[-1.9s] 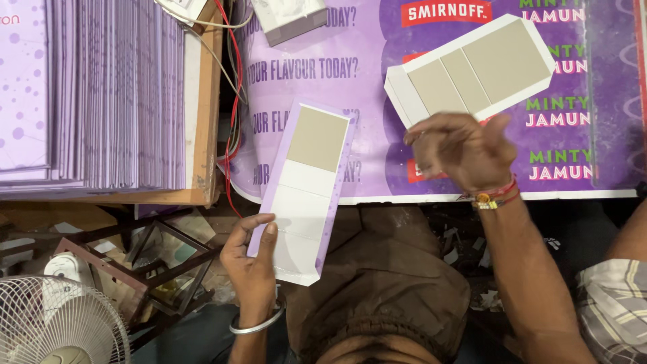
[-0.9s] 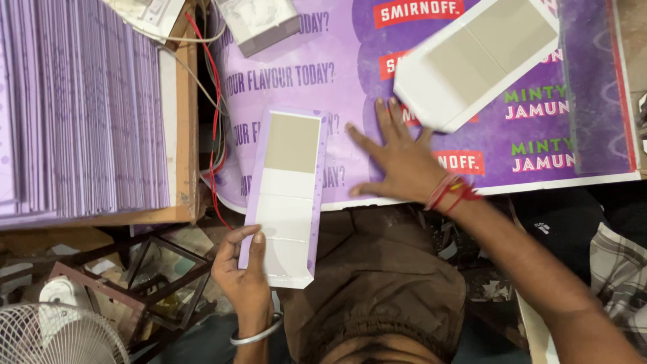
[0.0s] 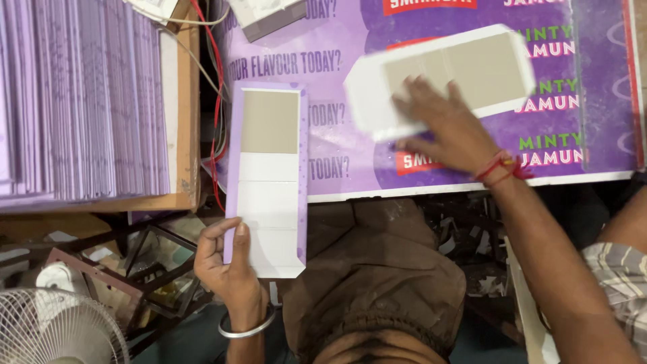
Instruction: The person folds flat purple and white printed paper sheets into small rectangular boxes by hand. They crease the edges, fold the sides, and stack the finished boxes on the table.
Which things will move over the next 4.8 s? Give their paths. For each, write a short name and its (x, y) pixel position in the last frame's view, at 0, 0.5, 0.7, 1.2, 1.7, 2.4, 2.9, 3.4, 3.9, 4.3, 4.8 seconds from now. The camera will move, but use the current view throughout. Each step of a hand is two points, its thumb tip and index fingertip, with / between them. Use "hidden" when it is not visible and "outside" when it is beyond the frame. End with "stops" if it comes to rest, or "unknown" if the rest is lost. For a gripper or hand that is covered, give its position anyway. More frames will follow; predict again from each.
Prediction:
purple-edged white sheet with one grey panel: (269, 181) (349, 180) (359, 172) (346, 172) (335, 187) (340, 185) (341, 181) (343, 183) (343, 183) (343, 197) (359, 193)
purple and white sheet with three grey panels: (441, 83) (459, 7) stops
left hand: (243, 225)/(238, 223) (300, 215)/(291, 192) (310, 184)/(306, 142) (295, 146)/(269, 91) (305, 143)/(286, 130) (323, 151)/(307, 132) (319, 158)/(303, 109) (327, 153)/(301, 94) (325, 148)/(316, 118) (327, 149)/(323, 130) (349, 162)/(322, 116)
right hand: (400, 136)/(398, 92) (416, 76)/(407, 47) (409, 152)/(411, 124) (418, 202)/(416, 202) (355, 152)/(352, 118) (359, 149)/(353, 123) (357, 146)/(382, 110) (360, 148)/(379, 109) (361, 155)/(363, 102) (362, 154)/(362, 127) (369, 138)/(370, 127)

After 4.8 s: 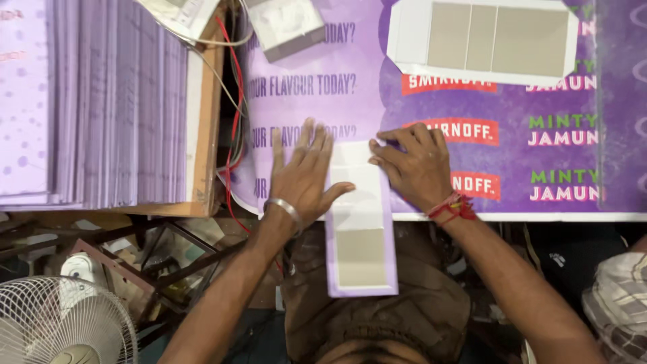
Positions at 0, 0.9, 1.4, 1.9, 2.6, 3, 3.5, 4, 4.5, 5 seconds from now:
purple-edged white sheet with one grey panel: (360, 214) (491, 54) hidden hidden hidden hidden hidden hidden hidden hidden
purple and white sheet with three grey panels: (482, 39) (482, 39) (482, 39) (482, 39) (422, 199) (403, 205) (389, 184) (379, 180) (386, 186) (381, 195)
left hand: (352, 183)/(327, 136) (332, 149)/(327, 132) (349, 157)/(338, 138) (351, 156)/(339, 139) (361, 195)/(352, 160) (343, 195)/(346, 169) (337, 173)/(335, 159) (387, 210)/(354, 161) (401, 200)/(355, 152) (372, 258)/(368, 249)
right hand: (372, 160)/(374, 149) (532, 35)/(524, 55) unknown

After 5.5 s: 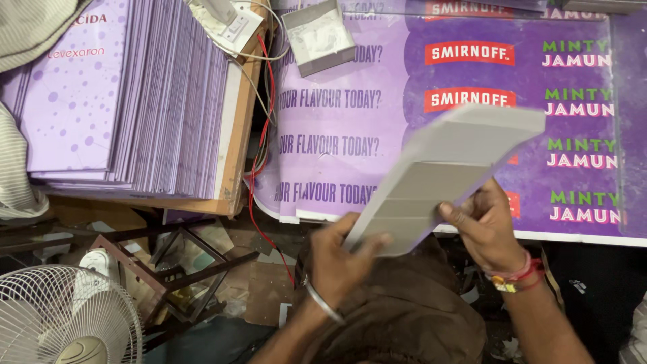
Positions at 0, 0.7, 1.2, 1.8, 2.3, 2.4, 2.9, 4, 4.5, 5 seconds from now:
purple and white sheet with three grey panels: (440, 182) (405, 188) (402, 200) (402, 201) (399, 230) (403, 238) (398, 239) (401, 239) (410, 234) (414, 229)
left hand: (388, 236)/(365, 216) (368, 179)/(371, 150) (360, 190)/(358, 172) (409, 215)/(362, 168) (420, 242)/(405, 200) (415, 245)/(415, 207) (363, 199)/(345, 164) (379, 200)/(338, 160) (373, 203)/(338, 174) (383, 190)/(371, 166)
right hand: (449, 204)/(457, 175) (445, 193)/(445, 156) (432, 197)/(428, 176) (431, 192)/(424, 177) (439, 237)/(449, 224) (437, 248)/(446, 237) (408, 187)/(412, 163) (411, 186)/(418, 154) (420, 182)/(417, 151) (413, 185)/(414, 147)

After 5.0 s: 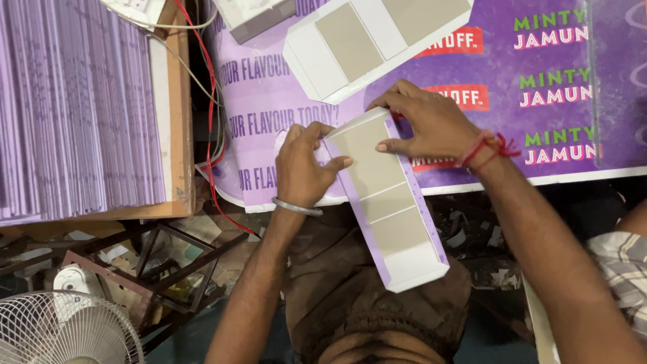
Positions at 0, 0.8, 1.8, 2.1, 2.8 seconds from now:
purple and white sheet with three grey panels: (386, 198) (390, 215) (377, 197) (381, 201) (383, 198)
left hand: (349, 161)/(332, 137) (345, 202)/(318, 182) (392, 192)/(408, 152) (381, 185)/(396, 150) (354, 120)/(340, 114)
right hand: (379, 151)/(376, 109) (382, 151)/(381, 137) (396, 272)/(392, 266) (422, 174)/(433, 167) (407, 158)/(407, 142)

